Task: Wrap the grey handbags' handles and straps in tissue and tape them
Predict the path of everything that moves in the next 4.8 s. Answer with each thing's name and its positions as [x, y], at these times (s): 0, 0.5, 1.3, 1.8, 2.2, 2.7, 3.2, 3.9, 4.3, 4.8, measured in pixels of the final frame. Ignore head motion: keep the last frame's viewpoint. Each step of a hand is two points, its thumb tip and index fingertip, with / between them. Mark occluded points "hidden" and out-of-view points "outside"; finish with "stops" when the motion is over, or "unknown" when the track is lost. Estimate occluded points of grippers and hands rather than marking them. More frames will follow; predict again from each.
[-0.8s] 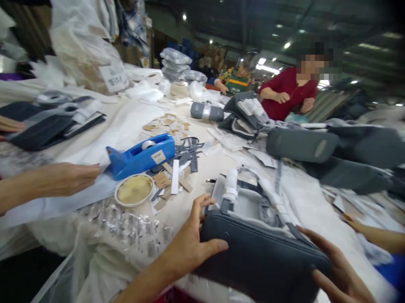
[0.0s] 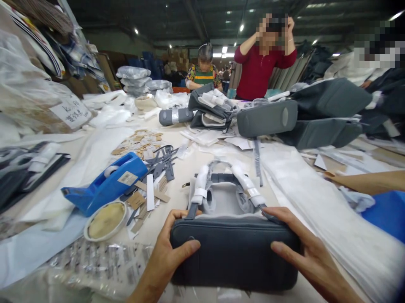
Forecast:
dark grey handbag with wrapped handles: [234, 247] [233, 241] [226, 230] [228, 228] [225, 230] [227, 235] [230, 231] [233, 231] stops
left hand: [198, 239]/[188, 220] [199, 220]/[185, 209] unknown
right hand: [272, 240]/[265, 214] [262, 221]/[259, 208] [241, 199]/[250, 190] [251, 195]/[252, 183] [256, 206]/[249, 184] [242, 218]/[238, 199] [220, 271]/[236, 233] outside outside/[220, 299] [242, 299]/[222, 293]

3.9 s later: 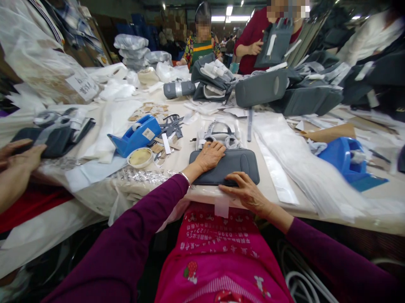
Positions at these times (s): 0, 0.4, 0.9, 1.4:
right hand: [235, 189]/[219, 187] [229, 189]/[215, 184] [227, 186]/[216, 183] [232, 181]/[220, 179]

